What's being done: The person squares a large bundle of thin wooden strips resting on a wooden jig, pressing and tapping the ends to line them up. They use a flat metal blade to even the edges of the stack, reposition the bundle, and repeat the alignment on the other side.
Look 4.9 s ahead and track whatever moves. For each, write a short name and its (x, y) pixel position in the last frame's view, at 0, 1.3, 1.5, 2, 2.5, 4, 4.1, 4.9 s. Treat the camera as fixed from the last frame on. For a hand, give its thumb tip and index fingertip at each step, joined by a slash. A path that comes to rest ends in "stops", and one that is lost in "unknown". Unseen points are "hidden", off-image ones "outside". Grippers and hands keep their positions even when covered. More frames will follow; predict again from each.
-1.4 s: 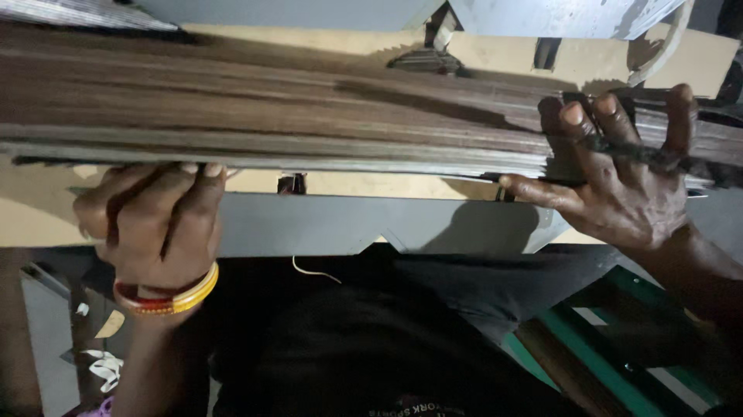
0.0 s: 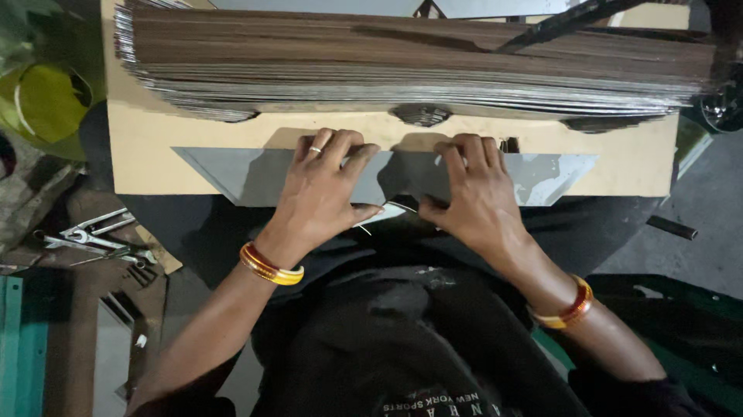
knife with black taped handle: (569, 22) (569, 22) (569, 22) (569, 22) (569, 22) (532, 159) (526, 166) hidden
grey notched metal sheet: (389, 175) (303, 106) (314, 106) (381, 99) (404, 95) (401, 107) (401, 106) (380, 104)
left hand: (377, 214)/(374, 147) (110, 90)/(111, 88) (115, 96)/(119, 87) (353, 100)/(340, 71) (366, 99)/(360, 97) (373, 106)/(366, 100) (370, 107)/(365, 101) (302, 104)/(295, 88)
right hand: (425, 203)/(441, 146) (461, 141)/(461, 139) (473, 134)/(479, 125) (473, 105)/(493, 111) (465, 100)/(486, 103) (511, 140)/(509, 146) (505, 144)/(503, 150) unknown

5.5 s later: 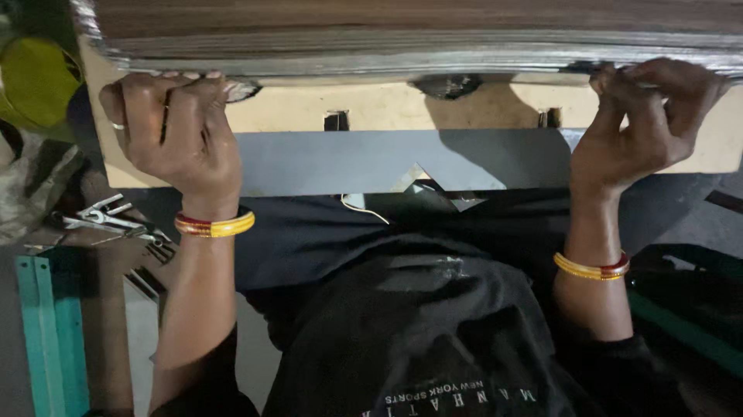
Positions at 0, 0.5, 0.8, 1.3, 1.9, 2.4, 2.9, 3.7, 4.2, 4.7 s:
grey notched metal sheet: (416, 151) (416, 151) (416, 151) (416, 151) (414, 149) (419, 151) (425, 157) (468, 159) (547, 97) (518, 84)
left hand: (227, 81)/(217, 89) (235, 81)/(234, 95) (238, 80)/(242, 97) (253, 80)/(249, 93) (409, 190)/(395, 116) (403, 191)/(394, 121) (405, 193)/(394, 129) (372, 168)/(384, 158) (443, 104)/(465, 81) (450, 89)/(448, 80)
right hand: (597, 76)/(599, 87) (617, 68)/(615, 86) (617, 71)/(618, 92) (613, 76)/(620, 96) (443, 192)/(459, 122) (454, 185)/(477, 121) (450, 194)/(467, 134) (637, 166)/(618, 157) outside outside

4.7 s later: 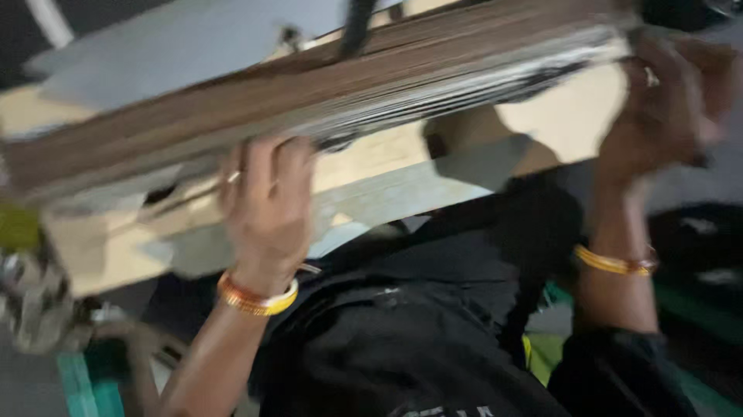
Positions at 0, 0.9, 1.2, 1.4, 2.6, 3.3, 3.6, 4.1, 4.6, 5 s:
grey notched metal sheet: (366, 131) (333, 133) (329, 136) (335, 134) (328, 131) hidden hidden hidden hidden hidden
rust-speckled notched metal sheet: (342, 205) (342, 205) (342, 205) (342, 205) (342, 205) (350, 188) (290, 206) (253, 160) stops
left hand: (310, 151)/(300, 146) (230, 160)/(224, 157) (199, 173)/(196, 178) (195, 175)/(193, 182) (257, 192)/(236, 174) (306, 206)/(306, 191) (162, 243)/(153, 230) (70, 206)/(44, 213) (69, 207)/(55, 210) (62, 215)/(60, 218)
right hand: (629, 59)/(635, 49) (585, 71)/(576, 71) (582, 71)/(570, 82) (578, 74)/(568, 84) (528, 94)/(531, 90) (393, 179)/(407, 166) (418, 187)/(424, 181) (416, 137)/(411, 134) (418, 158)/(419, 150) (370, 133)/(377, 124)

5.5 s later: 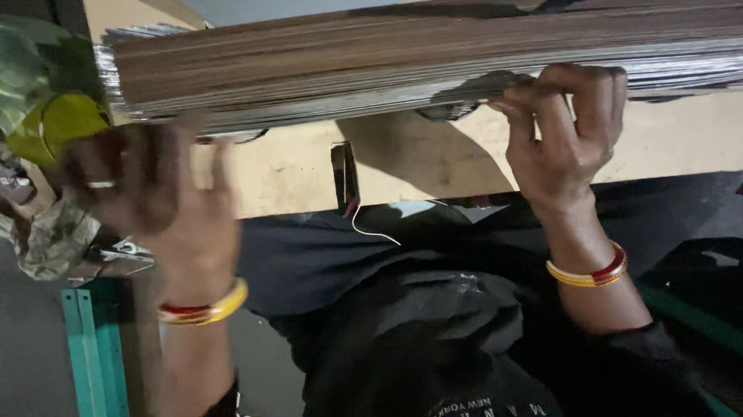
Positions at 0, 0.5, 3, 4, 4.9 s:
rust-speckled notched metal sheet: (389, 112) (416, 108) (411, 105) (427, 103) (423, 108)
left hand: (237, 133)/(209, 119) (420, 104)/(409, 102) (372, 101)/(370, 94) (252, 127)/(261, 131) (271, 134)/(267, 133)
right hand: (495, 99)/(513, 94) (607, 32)/(642, 3) unknown

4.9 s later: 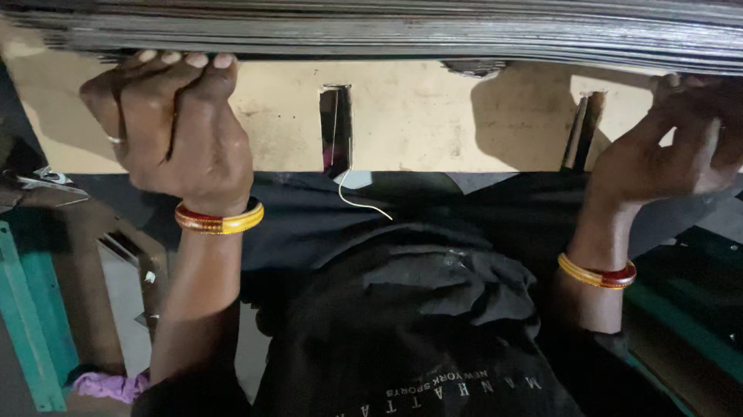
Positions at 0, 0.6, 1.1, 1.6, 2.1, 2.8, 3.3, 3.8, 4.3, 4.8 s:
small bunch of notched metal sheets: hidden hidden outside outside outside outside outside (509, 157) (440, 134) (437, 133)
left hand: (242, 64)/(236, 62) (239, 68)/(236, 73) outside outside outside outside outside (341, 193)/(399, 156) (403, 189)/(409, 100) (427, 170)/(428, 89)
right hand: (683, 73)/(667, 81) (682, 76)/(669, 88) outside outside outside outside outside (621, 205)/(671, 132) (470, 185)/(509, 95) (469, 167)/(498, 102)

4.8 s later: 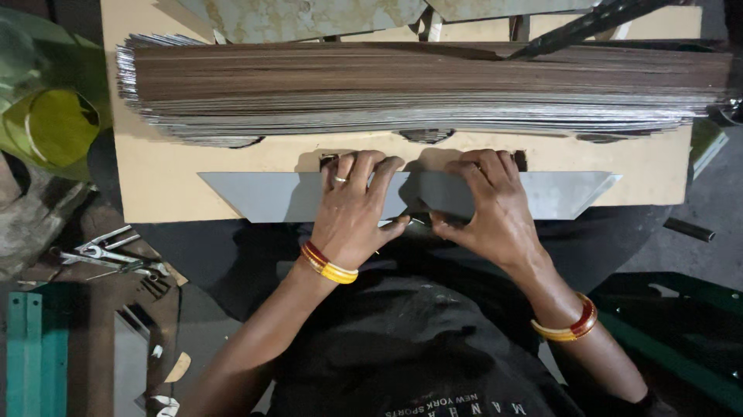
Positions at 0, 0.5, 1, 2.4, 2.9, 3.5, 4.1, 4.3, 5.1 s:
knife with black taped handle: (580, 28) (580, 28) (580, 28) (580, 28) (580, 28) (580, 28) (580, 28) (580, 28) (556, 172)
grey notched metal sheet: hidden (431, 214) (481, 166) (473, 181) (493, 160) (482, 141) (425, 134) (431, 131) (438, 129)
left hand: (406, 222)/(398, 161) (387, 209)/(399, 197) (401, 176)/(422, 167) (391, 207)/(394, 188) (431, 168)/(438, 158) (430, 146)/(434, 139) (409, 134)/(413, 132) (408, 133)/(413, 118) (421, 132)/(424, 127)
right hand: (439, 218)/(451, 167) (493, 223)/(485, 198) (659, 148)/(663, 153) (616, 176)/(672, 151) (684, 138)/(684, 134) (684, 147)/(683, 148) (671, 159)/(665, 137) (672, 140)/(676, 120) (532, 160)/(558, 155)

